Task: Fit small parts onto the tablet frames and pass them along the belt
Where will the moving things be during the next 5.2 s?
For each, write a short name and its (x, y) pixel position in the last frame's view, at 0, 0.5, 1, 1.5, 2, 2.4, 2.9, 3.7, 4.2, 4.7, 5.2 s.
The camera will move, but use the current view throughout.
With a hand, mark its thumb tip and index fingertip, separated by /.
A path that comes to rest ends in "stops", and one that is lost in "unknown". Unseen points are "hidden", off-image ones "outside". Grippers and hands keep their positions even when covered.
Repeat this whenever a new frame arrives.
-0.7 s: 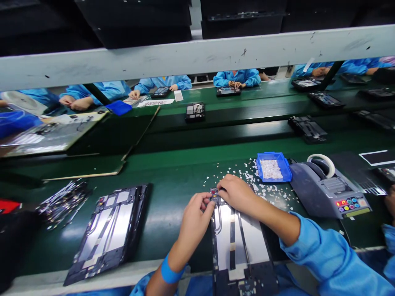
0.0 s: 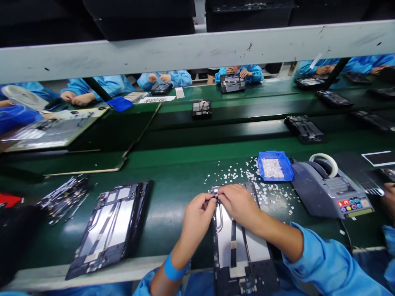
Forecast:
left hand: (213, 199)/(217, 199) (215, 204)/(219, 205) (214, 204)/(216, 207) (216, 206)/(218, 211) (215, 203)/(218, 207) (214, 202)/(215, 203) (215, 198)/(211, 199) (214, 202)/(213, 204) (212, 201)/(210, 202) (206, 199)/(212, 195) (209, 199)/(215, 192)
right hand: (220, 195)/(217, 197) (220, 197)/(218, 200) (220, 198)/(215, 200) (219, 200)/(215, 202) (220, 197)/(219, 201) (239, 189)/(237, 192) (239, 191)/(238, 193) (221, 198)/(220, 203) (274, 171)/(273, 176) (221, 187)/(225, 195) (220, 187)/(224, 194)

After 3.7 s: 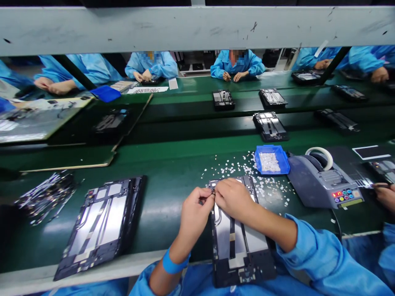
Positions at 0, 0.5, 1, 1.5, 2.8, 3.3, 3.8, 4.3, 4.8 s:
short strip of tape: hidden hidden hidden hidden hidden hidden (340, 205) (313, 205) (239, 193)
left hand: (212, 196)/(210, 198) (210, 195)/(208, 196) (204, 193)/(209, 189) (206, 193)/(212, 186) (216, 184)/(214, 183) (220, 184)/(215, 182) (226, 176)/(218, 180) (226, 196)/(222, 193) (216, 191)/(213, 196)
right hand: (219, 192)/(218, 197) (271, 165)/(270, 170) (219, 181)/(222, 189) (218, 182)/(222, 188) (227, 192)/(218, 190) (230, 188)/(220, 186) (355, 206)/(346, 209) (313, 207)/(309, 214) (246, 194)/(237, 191)

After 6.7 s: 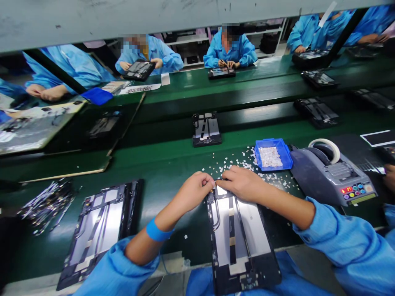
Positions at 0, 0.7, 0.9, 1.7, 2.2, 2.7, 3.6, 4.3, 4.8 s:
black and silver tablet frame: (242, 235) (242, 235) (242, 235) (242, 235) (145, 227) (93, 232) stops
left hand: (213, 183)/(212, 189) (212, 183)/(213, 187) (212, 183)/(210, 180) (202, 205)/(200, 188) (120, 222)/(118, 203) (97, 223)/(97, 209) (208, 193)/(210, 189) (211, 202)/(214, 204) (210, 199)/(209, 201)
right hand: (226, 184)/(217, 183) (226, 185)/(218, 183) (227, 185)/(218, 183) (259, 189)/(250, 181) (229, 206)/(217, 194) (227, 187)/(220, 185) (217, 191)/(213, 192) (217, 196)/(215, 198) (276, 157)/(276, 159)

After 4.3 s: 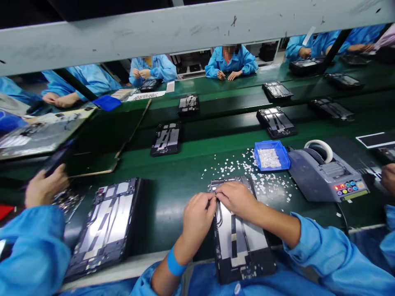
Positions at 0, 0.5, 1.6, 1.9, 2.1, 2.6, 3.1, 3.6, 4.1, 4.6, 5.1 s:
short strip of tape: hidden hidden hidden hidden hidden hidden hidden hidden hidden (346, 201) (331, 204)
left hand: (213, 199)/(216, 200) (212, 196)/(211, 198) (213, 201)/(215, 203) (213, 198)/(213, 200) (205, 195)/(209, 196) (206, 198)/(213, 191) (207, 197)/(213, 189) (204, 195)/(214, 189) (213, 186)/(214, 186) (218, 180)/(212, 184) (213, 187)/(209, 185)
right hand: (219, 194)/(217, 196) (274, 157)/(274, 159) (222, 194)/(220, 199) (256, 170)/(255, 174) (266, 167)/(263, 168) (219, 184)/(223, 192) (217, 185)/(222, 190) (224, 195)/(217, 193) (224, 196)/(216, 194) (352, 207)/(346, 211) (334, 204)/(332, 210)

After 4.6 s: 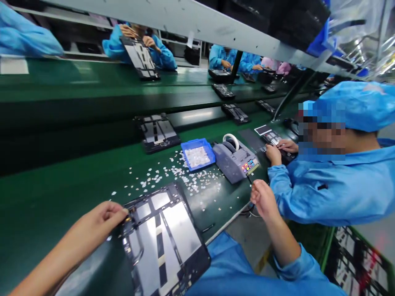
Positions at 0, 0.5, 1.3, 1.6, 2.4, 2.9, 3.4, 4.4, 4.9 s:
black and silver tablet frame: (164, 242) (164, 242) (164, 242) (164, 242) (164, 242) (164, 242) (164, 242) (96, 291) hidden
black and silver tablet frame: (157, 132) (157, 132) (157, 132) (157, 132) (157, 132) (157, 132) (157, 132) (157, 132) (101, 140)
short strip of tape: (249, 179) (242, 185) hidden hidden hidden hidden hidden hidden hidden
left hand: (129, 208)/(122, 217) (112, 223)/(109, 223) (105, 240)/(108, 244) (118, 226)/(120, 231) (127, 214)/(129, 220) (126, 217)/(130, 219) (131, 215)/(127, 213) outside/(22, 290) unknown
right hand: (252, 183)/(251, 186) (243, 185)/(244, 190) (145, 213)/(134, 216) (145, 212)/(136, 214) (147, 210)/(140, 212) (147, 211)/(139, 212) (149, 210)/(139, 211) (143, 235)/(134, 222) unknown

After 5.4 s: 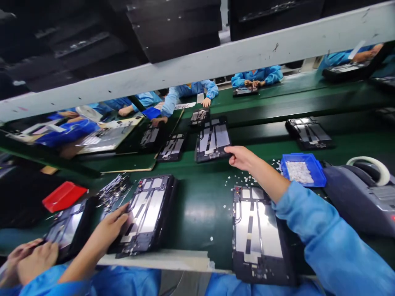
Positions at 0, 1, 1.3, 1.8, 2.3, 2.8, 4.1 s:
black and silver tablet frame: (138, 214) (146, 212) stops
black and silver tablet frame: (213, 140) (264, 234) stops
right hand: (222, 148)/(225, 151) (295, 263)/(287, 230) (270, 218)/(262, 204) (241, 195)/(238, 195) (244, 195)/(242, 196) (253, 193)/(251, 197) (295, 174)/(293, 177)

